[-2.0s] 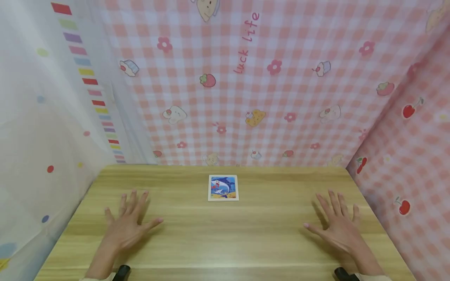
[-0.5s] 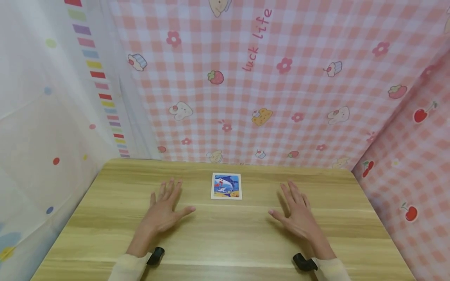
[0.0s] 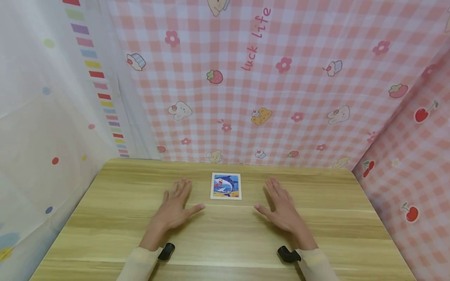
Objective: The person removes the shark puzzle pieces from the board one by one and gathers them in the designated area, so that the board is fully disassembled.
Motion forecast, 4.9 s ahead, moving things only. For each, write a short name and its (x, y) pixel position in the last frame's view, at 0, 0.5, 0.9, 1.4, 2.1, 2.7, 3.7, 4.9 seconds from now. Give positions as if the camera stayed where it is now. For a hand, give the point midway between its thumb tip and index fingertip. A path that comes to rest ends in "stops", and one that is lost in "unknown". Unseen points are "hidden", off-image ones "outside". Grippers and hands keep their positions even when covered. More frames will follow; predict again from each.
shark puzzle board: (226, 187) (226, 187) (226, 187) (226, 186) (227, 186) (227, 191) (227, 194) (231, 212)
light blue corner puzzle piece: (234, 179) (234, 179) (234, 179) (234, 179) (235, 180) (235, 183) (236, 186) (239, 203)
dark blue shark-back puzzle piece: (226, 179) (226, 179) (226, 179) (226, 178) (227, 179) (227, 183) (227, 185) (230, 203)
blue and white corner puzzle piece: (219, 179) (219, 179) (219, 179) (218, 179) (219, 179) (219, 183) (219, 186) (222, 203)
blue striped edge puzzle piece: (235, 187) (235, 187) (235, 187) (235, 186) (234, 187) (236, 191) (236, 194) (240, 212)
right hand: (259, 190) (248, 186) (238, 182) (233, 183) (233, 185) (234, 189) (235, 193) (238, 210)

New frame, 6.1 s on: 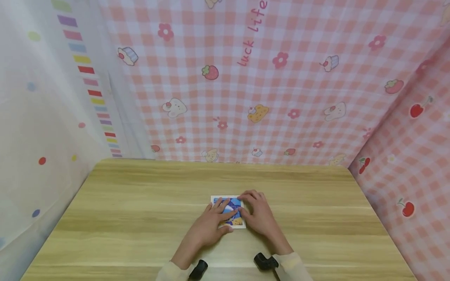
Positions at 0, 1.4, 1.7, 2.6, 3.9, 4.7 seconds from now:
light blue corner puzzle piece: (237, 202) (244, 200) (259, 196) (293, 199) hidden (293, 199)
right hand: (237, 200) (244, 196) (259, 192) (290, 193) (269, 192) (241, 196)

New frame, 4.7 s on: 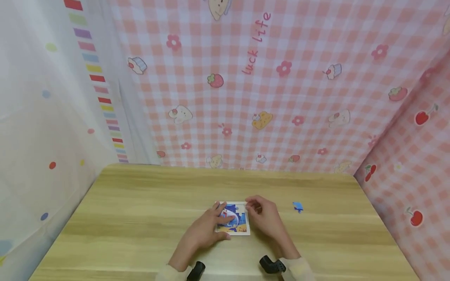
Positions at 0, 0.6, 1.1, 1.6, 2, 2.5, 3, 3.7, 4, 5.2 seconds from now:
dark blue shark-back puzzle piece: (231, 208) (231, 208) (231, 208) (232, 205) (238, 204) (253, 199) (273, 197) (283, 203) (284, 205) hidden
right hand: (245, 202) (235, 205) (234, 206) (233, 203) (240, 200) (256, 195) (274, 194) (285, 198) (284, 200) (258, 200)

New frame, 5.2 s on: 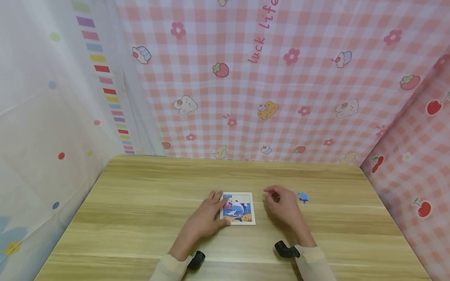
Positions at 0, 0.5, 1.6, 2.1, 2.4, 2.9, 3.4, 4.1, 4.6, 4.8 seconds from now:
blue and white corner puzzle piece: (228, 199) (228, 199) (228, 199) (227, 199) (227, 199) (227, 199) (227, 199) (228, 198) (234, 198) (241, 198)
right hand: (263, 192) (241, 198) (229, 197) (227, 197) (228, 197) (228, 197) (228, 196) (228, 195) (235, 196) (242, 195)

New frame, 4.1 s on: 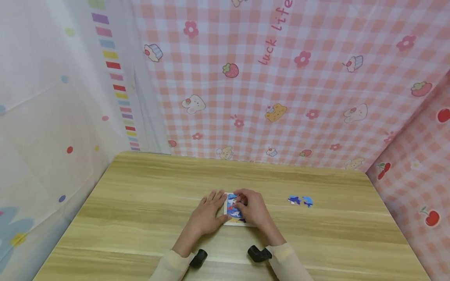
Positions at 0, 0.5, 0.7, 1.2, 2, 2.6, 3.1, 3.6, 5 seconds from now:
blue and white corner puzzle piece: (233, 199) (239, 199) (246, 199) (263, 196) (278, 197) (282, 198) (282, 198) hidden (282, 198)
right hand: (232, 196) (239, 197) (247, 196) (263, 193) (278, 193) (281, 195) (281, 193) (266, 196) (250, 206)

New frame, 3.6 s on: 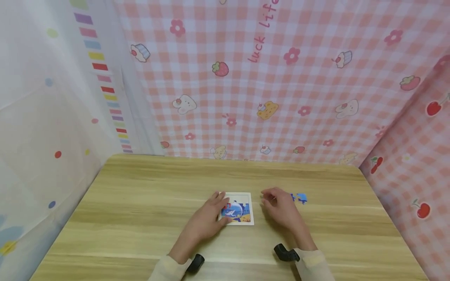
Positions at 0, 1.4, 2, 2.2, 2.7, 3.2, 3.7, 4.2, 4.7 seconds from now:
blue striped edge puzzle piece: (245, 208) (245, 209) (245, 208) (246, 208) (246, 208) (246, 207) (245, 205) (255, 203) (271, 202)
right hand: (260, 194) (245, 205) (245, 204) (245, 205) (243, 205) (243, 205) (244, 203) (254, 201) (270, 199)

